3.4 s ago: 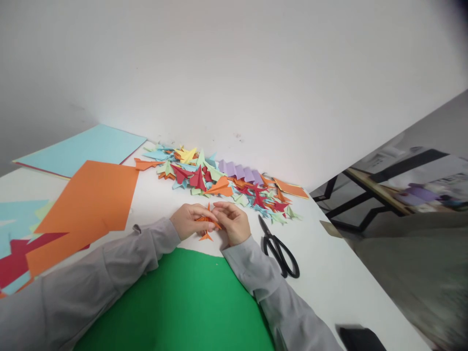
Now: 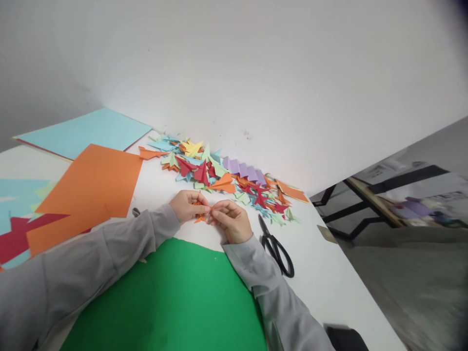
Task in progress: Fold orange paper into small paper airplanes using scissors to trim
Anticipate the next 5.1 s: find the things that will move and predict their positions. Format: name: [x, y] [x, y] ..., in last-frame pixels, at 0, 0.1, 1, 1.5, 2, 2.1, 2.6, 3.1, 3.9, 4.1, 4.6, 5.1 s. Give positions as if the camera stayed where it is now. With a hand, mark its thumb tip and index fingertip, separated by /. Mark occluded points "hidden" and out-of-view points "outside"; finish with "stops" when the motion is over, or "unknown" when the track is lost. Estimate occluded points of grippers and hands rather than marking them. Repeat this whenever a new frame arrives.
right hand: [212, 213]/[214, 208] [211, 213]/[214, 209] [208, 216]/[209, 216] [210, 215]/[206, 213] [214, 210]/[212, 208] [213, 210]/[211, 211] [216, 208]/[214, 211] [213, 209]/[211, 214] [214, 210]/[211, 209] [213, 211]/[210, 210] [211, 211]/[211, 211] [210, 214]/[212, 216]

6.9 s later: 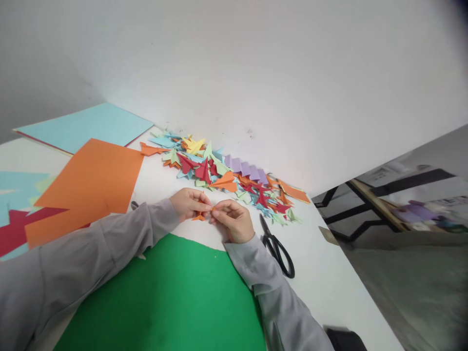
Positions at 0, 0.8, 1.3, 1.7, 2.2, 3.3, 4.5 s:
right hand: [213, 212]/[215, 209] [212, 211]/[215, 213] [213, 212]/[219, 200] [215, 209]/[214, 210] [212, 210]/[215, 209] [211, 209]/[217, 207] [211, 206]/[212, 210]

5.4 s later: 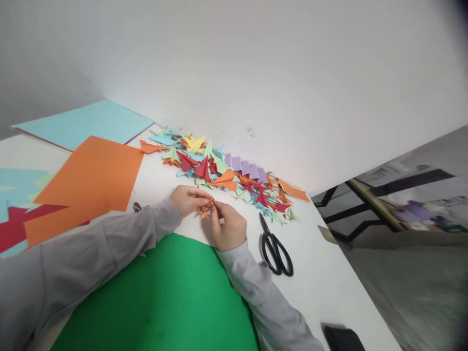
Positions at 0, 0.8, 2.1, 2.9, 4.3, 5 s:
small orange paper airplane: [207, 209] [204, 207] [198, 212] [206, 199] [212, 195] [214, 193]
left hand: [215, 204]/[212, 198] [214, 207]/[210, 199] [209, 210]/[208, 200] [209, 190]/[204, 183] [215, 201]/[207, 193] [217, 199]/[207, 189]

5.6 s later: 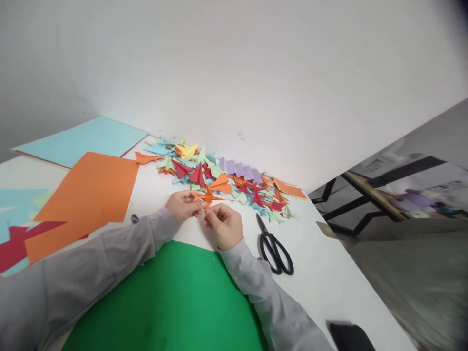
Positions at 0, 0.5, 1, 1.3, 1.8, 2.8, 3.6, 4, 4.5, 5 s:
small orange paper airplane: [208, 198] [205, 197] [205, 196] [204, 196] [205, 194] [213, 212] [201, 197] [200, 195] [199, 191] [205, 195]
left hand: [212, 205]/[204, 196] [209, 202]/[202, 195] [209, 201]/[201, 197] [209, 201]/[201, 197] [208, 199]/[202, 197] [212, 206]/[209, 205] [205, 200]/[194, 194] [204, 196]/[192, 192] [203, 195]/[189, 191] [200, 191]/[192, 182]
right hand: [205, 208]/[206, 214] [204, 209]/[205, 212] [205, 210]/[205, 208] [209, 211]/[203, 210] [212, 210]/[211, 205] [215, 197]/[217, 206] [220, 196]/[220, 209] [196, 204]/[201, 203] [202, 202]/[200, 200] [214, 204]/[211, 202]

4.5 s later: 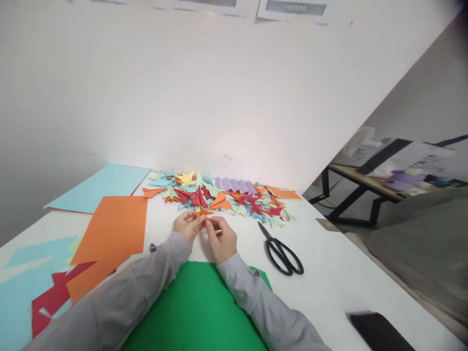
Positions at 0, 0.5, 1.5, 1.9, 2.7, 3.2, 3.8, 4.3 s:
small orange paper airplane: [204, 214] [209, 215] [210, 222] [213, 223] [218, 221] [221, 229] [219, 232] [219, 233]
left hand: [208, 216]/[196, 215] [204, 213]/[196, 206] [211, 226]/[208, 219] [214, 227]/[210, 221] [215, 224]/[212, 220] [212, 218]/[210, 219] [213, 229]/[215, 224] [211, 227]/[215, 228]
right hand: [208, 222]/[206, 221] [219, 222]/[215, 221] [212, 226]/[212, 226] [213, 225]/[217, 224] [216, 223]/[216, 218] [220, 227]/[220, 225] [218, 232]/[218, 232] [218, 234]/[216, 233]

